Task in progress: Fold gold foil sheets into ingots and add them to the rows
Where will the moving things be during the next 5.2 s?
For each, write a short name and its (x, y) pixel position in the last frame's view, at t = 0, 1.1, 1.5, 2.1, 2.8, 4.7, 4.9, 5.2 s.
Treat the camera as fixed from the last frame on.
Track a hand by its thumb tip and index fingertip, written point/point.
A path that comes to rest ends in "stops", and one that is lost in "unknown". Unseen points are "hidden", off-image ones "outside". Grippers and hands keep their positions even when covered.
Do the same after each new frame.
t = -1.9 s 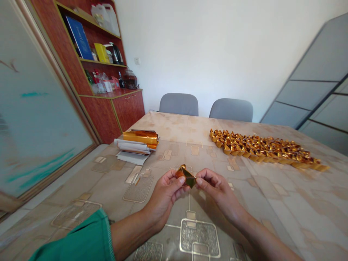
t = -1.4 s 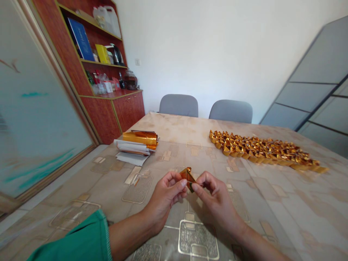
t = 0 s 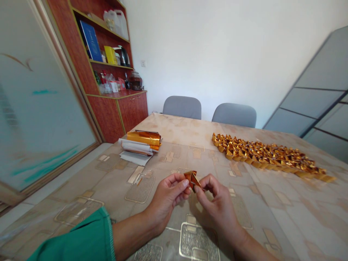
folded gold foil ingot: (192, 179) (198, 194) (199, 192) (193, 193) (189, 198) (196, 192) (197, 199) (194, 182)
left hand: (192, 181)/(185, 183) (196, 194)/(196, 195) (194, 192)/(198, 190) (196, 192)/(188, 187) (194, 186)/(188, 189) (191, 185)/(191, 176) (190, 184)/(193, 178) (191, 184)/(191, 174)
right hand: (196, 186)/(199, 194) (203, 189)/(202, 198) (203, 190)/(196, 193) (198, 188)/(197, 195) (196, 192)/(198, 198) (205, 198)/(197, 192) (203, 187)/(196, 191) (201, 190)/(195, 188)

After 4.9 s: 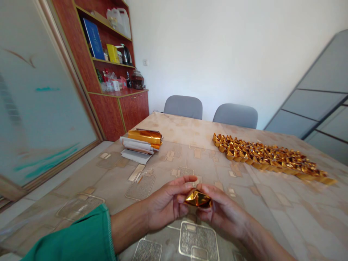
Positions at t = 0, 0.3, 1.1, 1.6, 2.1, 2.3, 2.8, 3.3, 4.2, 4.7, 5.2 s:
folded gold foil ingot: (197, 199) (195, 181) (190, 195) (188, 180) (189, 182) (193, 180) (192, 179) (191, 181) (216, 167) (246, 167) (301, 183)
left hand: (190, 183)/(193, 177) (192, 183)/(192, 174) (193, 187)/(196, 187) (189, 179)/(186, 177) (188, 178)/(188, 180) (190, 179)/(191, 179) (190, 178)/(191, 178) (189, 178)/(191, 177) (190, 188)/(191, 179) (192, 190)/(193, 183) (193, 189)/(192, 185)
right hand: (203, 186)/(197, 190) (202, 189)/(195, 187) (197, 192)/(190, 190) (201, 182)/(197, 181) (192, 190)/(192, 185) (195, 186)/(194, 183) (193, 187)/(193, 184) (192, 191)/(192, 183) (217, 171)/(215, 168) (247, 172)/(246, 170) (299, 183)/(302, 186)

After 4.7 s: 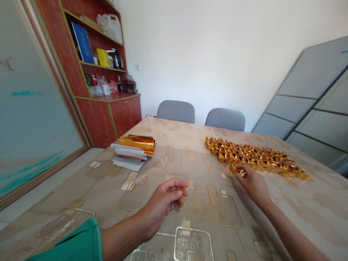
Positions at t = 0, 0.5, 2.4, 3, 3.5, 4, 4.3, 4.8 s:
folded gold foil ingot: (236, 168) (284, 180) hidden hidden hidden (304, 180) stops
gold foil sheet: (137, 143) (137, 143) (144, 145) (137, 144) (162, 164) (200, 186) (201, 195) (194, 194)
left hand: (185, 195)/(186, 188) (186, 194)/(186, 189) (139, 147)/(144, 141) (122, 149)/(126, 152) (153, 163)/(162, 172) (178, 200)/(181, 170) (188, 260)/(197, 191) (180, 200)/(188, 196)
right hand: (237, 173)/(236, 171) (282, 181)/(284, 183) (264, 163)/(262, 160) (212, 179)/(208, 178) (213, 175)/(206, 167) (211, 188)/(209, 186) (204, 204)/(206, 200) (211, 202)/(204, 207)

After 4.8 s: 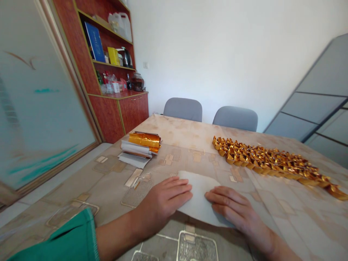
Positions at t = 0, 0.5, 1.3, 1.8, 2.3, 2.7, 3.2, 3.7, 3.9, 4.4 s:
left hand: (185, 203)/(194, 199) (182, 206)/(183, 209) (185, 195)/(190, 196) (185, 193)/(188, 194) (185, 190)/(188, 193) (187, 194)/(190, 192) (186, 193)/(188, 192) (186, 192)/(190, 189) (201, 237)/(205, 202) (197, 231)/(205, 211)
right hand: (220, 209)/(211, 213) (224, 203)/(218, 210) (213, 191)/(222, 200) (213, 190)/(220, 199) (215, 189)/(220, 199) (215, 190)/(220, 199) (216, 192)/(221, 200) (217, 192)/(221, 199) (217, 192)/(220, 199) (209, 189)/(214, 197)

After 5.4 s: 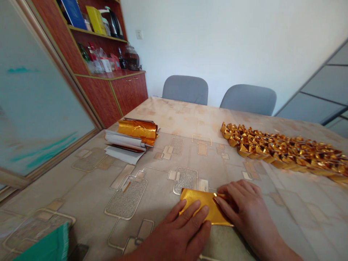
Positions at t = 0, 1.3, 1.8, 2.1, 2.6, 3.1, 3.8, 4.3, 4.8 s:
left hand: (200, 242)/(208, 227) (191, 222)/(189, 224) (189, 213)/(189, 218) (182, 220)/(182, 219) (185, 215)/(179, 215) (184, 214)/(177, 213) (192, 221)/(199, 219) (192, 221)/(198, 222) (182, 233)/(193, 229)
right hand: (218, 193)/(220, 196) (224, 221)/(222, 225) (200, 221)/(199, 225) (211, 224)/(211, 242) (205, 220)/(209, 234) (206, 220)/(208, 231) (204, 218)/(209, 227) (208, 222)/(208, 228) (215, 248)/(201, 236)

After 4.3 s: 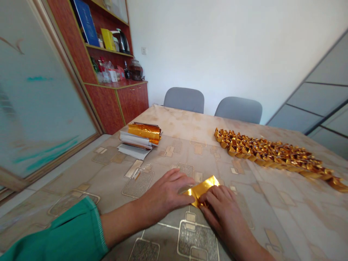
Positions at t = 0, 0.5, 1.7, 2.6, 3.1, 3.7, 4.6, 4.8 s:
gold foil sheet: (201, 191) (204, 191) (193, 203) (191, 200) (191, 201) (190, 196) (186, 190) (185, 190)
left hand: (189, 200)/(194, 201) (182, 208)/(190, 206) (181, 202)/(187, 203) (179, 193)/(184, 188) (178, 193)/(185, 188) (186, 216)/(184, 213) (178, 211)/(179, 217) (171, 215)/(178, 213)
right hand: (202, 203)/(202, 206) (206, 219)/(196, 211) (196, 199)/(185, 196) (195, 180)/(194, 179) (194, 195)/(184, 188) (198, 193)/(196, 196) (189, 204)/(188, 210) (188, 200)/(189, 208)

